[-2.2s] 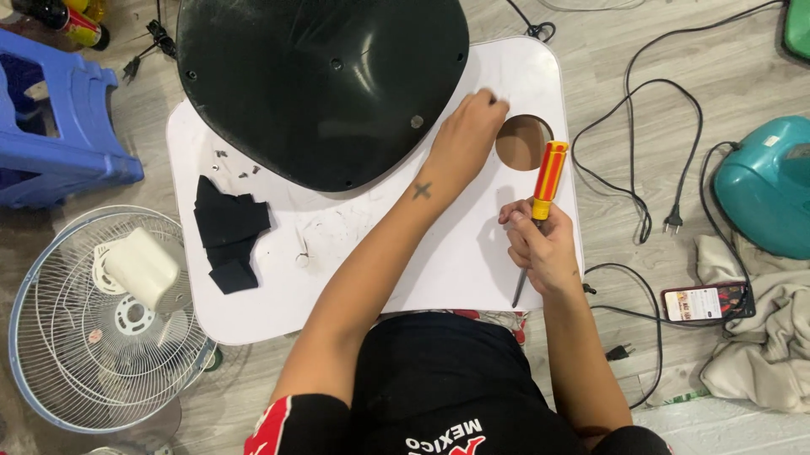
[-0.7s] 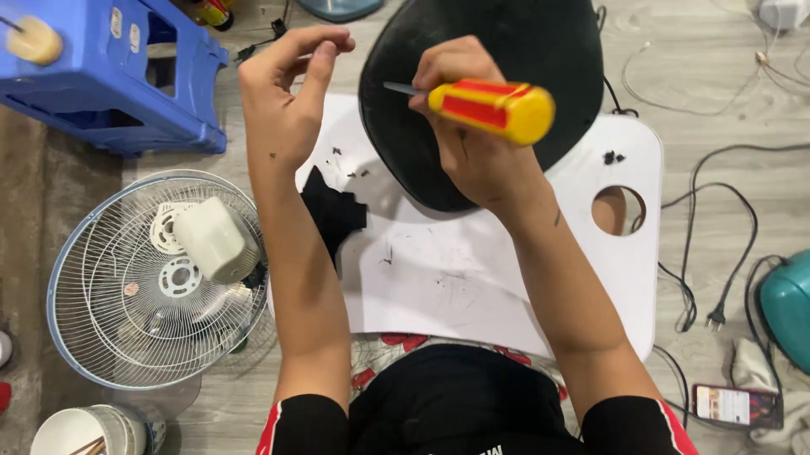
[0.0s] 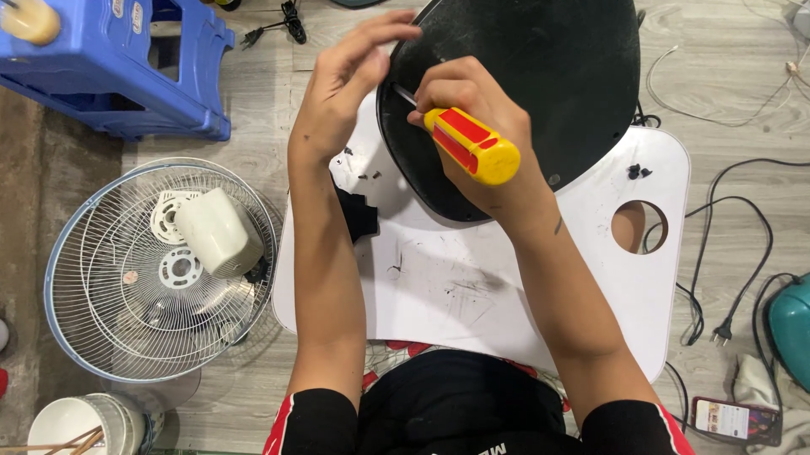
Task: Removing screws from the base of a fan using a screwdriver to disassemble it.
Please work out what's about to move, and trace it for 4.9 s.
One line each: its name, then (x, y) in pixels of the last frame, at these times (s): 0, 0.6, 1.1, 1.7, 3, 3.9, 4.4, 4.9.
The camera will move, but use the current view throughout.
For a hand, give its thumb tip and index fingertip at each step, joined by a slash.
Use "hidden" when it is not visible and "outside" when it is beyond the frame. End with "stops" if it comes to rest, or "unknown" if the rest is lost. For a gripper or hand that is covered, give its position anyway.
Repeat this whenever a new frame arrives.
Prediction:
yellow and red screwdriver: (456, 135) (444, 135) (421, 139) (437, 123) (439, 137) (438, 131) (442, 130) (447, 125)
left hand: (387, 62)/(417, 37) (412, 117)/(426, 90) (434, 121)/(386, 55) (428, 124)/(387, 56) (428, 122)/(385, 57) stops
right hand: (413, 111)/(421, 102) (410, 177)/(438, 127) (386, 162)/(413, 121) (413, 142)/(428, 100) (405, 168)/(438, 128) (454, 148)/(431, 122) (413, 164)/(436, 115) (431, 127)/(448, 101)

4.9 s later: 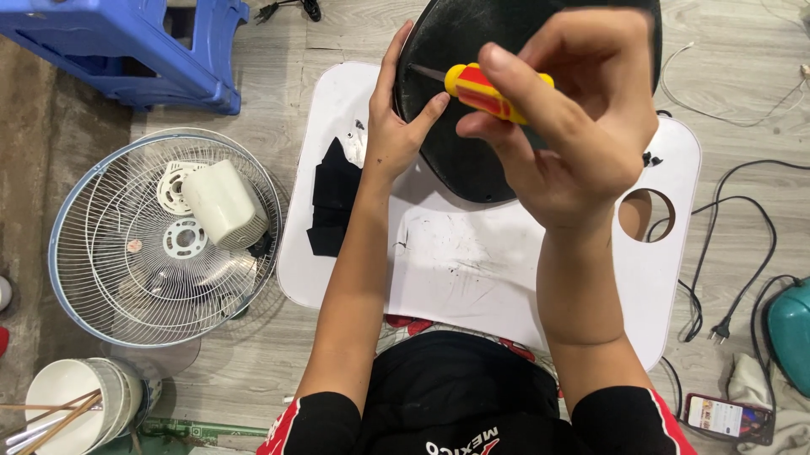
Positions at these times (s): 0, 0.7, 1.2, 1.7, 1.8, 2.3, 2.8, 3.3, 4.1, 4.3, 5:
yellow and red screwdriver: (478, 90) (482, 77) (474, 93) (487, 64) (484, 76) (486, 71) (503, 78) (491, 67) (498, 75) (504, 76) (668, 80)
black fan base: (528, 72) (528, 71) (530, 72) (530, 70) (530, 70) (531, 70) (530, 70) (529, 70) (530, 71) (532, 71) (544, 68)
left hand: (448, 98)/(408, 28) (447, 99)/(408, 28) (449, 98)/(411, 27) (449, 97)/(409, 27) (448, 97)/(409, 25) (448, 97)/(410, 24) (449, 98)/(409, 27) (449, 97)/(409, 24) (450, 98)/(410, 26) (450, 95)/(410, 25) (441, 69)/(439, 57)
right hand: (461, 92)/(483, 63) (478, 99)/(499, 32) (447, 102)/(475, 69) (502, 75)/(540, 7) (495, 98)/(511, 22) (471, 74)/(502, 34) (494, 79)/(538, 47) (480, 66)/(514, 39) (491, 75)/(533, 50) (501, 75)/(542, 53) (648, 118)/(668, 18)

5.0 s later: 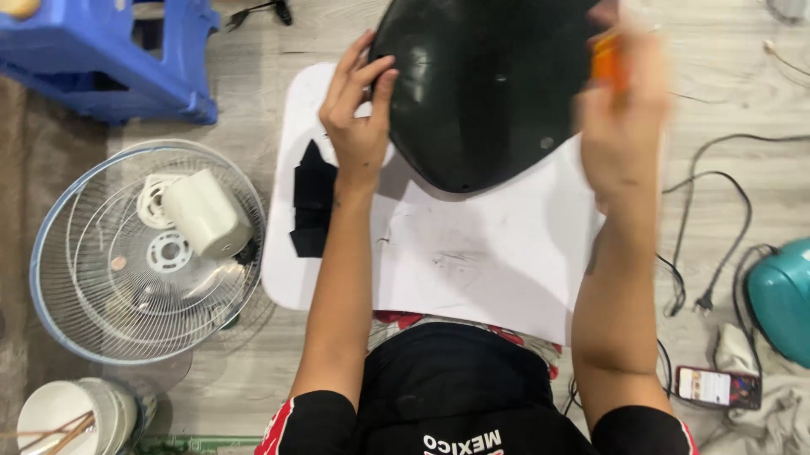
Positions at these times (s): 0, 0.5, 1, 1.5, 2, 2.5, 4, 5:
yellow and red screwdriver: (609, 66) (521, 128) (473, 161) (475, 168) (466, 168) (662, 156) (624, 175) (635, 167)
black fan base: (494, 63) (455, 72) (452, 72) (452, 83) (445, 82) (437, 81) (426, 88) (430, 88)
small metal screw: hidden hidden hidden (563, 112) (563, 112) hidden (555, 129) (556, 128)
left hand: (398, 72)/(395, 60) (572, 107)/(577, 103) (581, 159)/(597, 140) (556, 313)/(563, 292) (378, 83)/(347, 42) (366, 93)/(335, 57) (355, 97)/(320, 69) (369, 98)/(328, 71)
right hand: (597, 104)/(599, 8) (465, 183)/(473, 158) (453, 174)/(448, 129) (455, 179)/(452, 131) (443, 178)/(447, 134) (699, 130)/(724, 113) (593, 182)/(642, 169) (625, 173)/(689, 170)

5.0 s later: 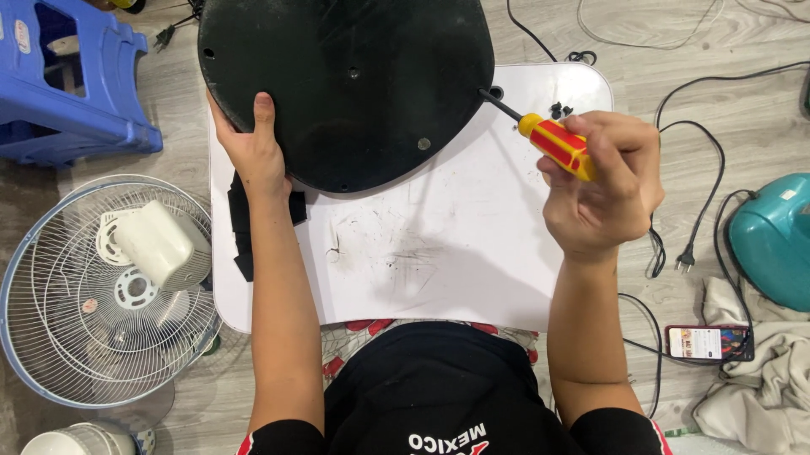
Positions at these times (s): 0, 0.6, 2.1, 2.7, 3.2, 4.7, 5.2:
yellow and red screwdriver: (544, 135) (542, 134) (505, 143) (496, 145) (497, 145) (506, 173) (507, 177)
black fan base: (347, 67) (346, 68) (320, 68) (330, 63) (326, 62) (330, 63) (333, 68)
small metal screw: (482, 92) (482, 93) (453, 111) hidden hidden hidden hidden
left hand: (270, 95)/(227, 70) (272, 95)/(226, 73) (236, 71)/(199, 27) (435, 124)/(447, 91) (470, 131)/(487, 100) (472, 131)/(484, 126) (478, 133)/(482, 129)
right hand: (543, 140)/(590, 135) (538, 145)/(581, 137) (505, 154)/(540, 134) (488, 160)/(515, 148) (502, 158)/(523, 147) (497, 197)/(529, 181) (493, 196)/(539, 176)

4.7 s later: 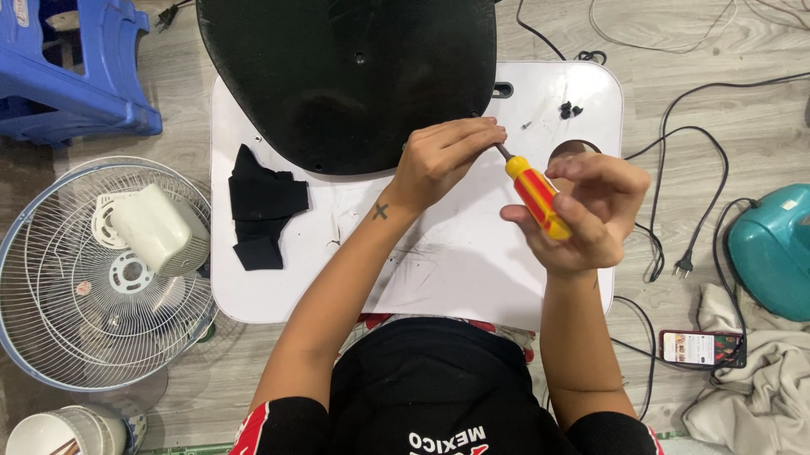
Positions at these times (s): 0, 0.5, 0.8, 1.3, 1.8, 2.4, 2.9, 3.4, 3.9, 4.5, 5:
yellow and red screwdriver: (528, 183) (529, 189) (535, 183) (545, 172) (549, 177) (588, 175) (697, 157) (688, 158) (682, 32) outside outside
small metal screw: hidden hidden hidden hidden hidden (480, 118) (505, 125) (526, 131) hidden hidden hidden
left hand: (490, 135)/(504, 131) (495, 136)/(501, 134) (497, 135)/(496, 133) (489, 130)/(502, 125) (496, 134)/(486, 102) (476, 124)/(476, 104) (504, 147)/(508, 139) (509, 146)/(509, 148) outside outside outside
right hand: (515, 207)/(552, 195) (511, 205)/(566, 191) (489, 163)/(520, 143) (509, 151)/(516, 127) (495, 147)/(504, 137) (529, 149)/(546, 131) (618, 129)/(652, 106) (624, 129)/(638, 111) outside outside outside

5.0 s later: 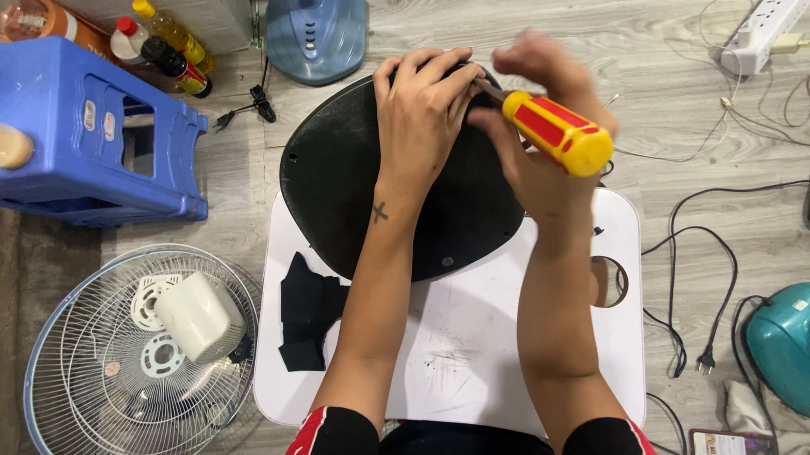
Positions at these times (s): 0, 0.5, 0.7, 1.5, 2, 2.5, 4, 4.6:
yellow and red screwdriver: (539, 121) (528, 131) (539, 125) (558, 124) (560, 123) (553, 118) (569, 116) (563, 129)
left hand: (477, 85)/(479, 68) (479, 86)/(479, 70) (482, 90)/(479, 69) (485, 92)/(480, 67) (483, 93)/(478, 67) (484, 93)/(480, 68) (488, 93)/(499, 50) (502, 104)/(498, 74)
right hand: (461, 113)/(521, 50) (466, 165)/(536, 112) (485, 144)/(564, 89) (524, 132)/(579, 131) (516, 151)/(599, 121) (529, 139)/(587, 105) (596, 120)/(647, 105) (468, 98)/(489, 91)

